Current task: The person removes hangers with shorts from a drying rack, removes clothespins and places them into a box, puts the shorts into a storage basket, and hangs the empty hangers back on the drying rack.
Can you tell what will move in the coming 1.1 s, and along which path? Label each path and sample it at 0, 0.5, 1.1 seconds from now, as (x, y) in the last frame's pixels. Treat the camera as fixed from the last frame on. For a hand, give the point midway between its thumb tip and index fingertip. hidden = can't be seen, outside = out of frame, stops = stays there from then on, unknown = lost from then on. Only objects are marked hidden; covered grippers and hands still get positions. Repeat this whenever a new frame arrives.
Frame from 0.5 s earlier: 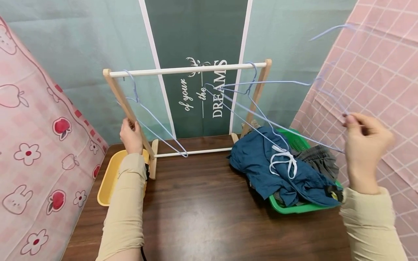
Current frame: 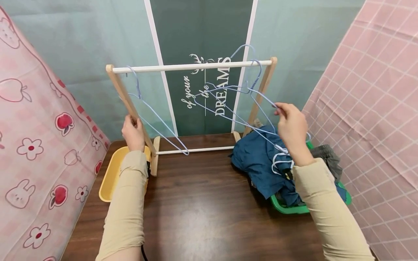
light blue wire hanger: (239, 103) (225, 106) (216, 107)
right hand: (285, 105) (259, 109) (245, 117)

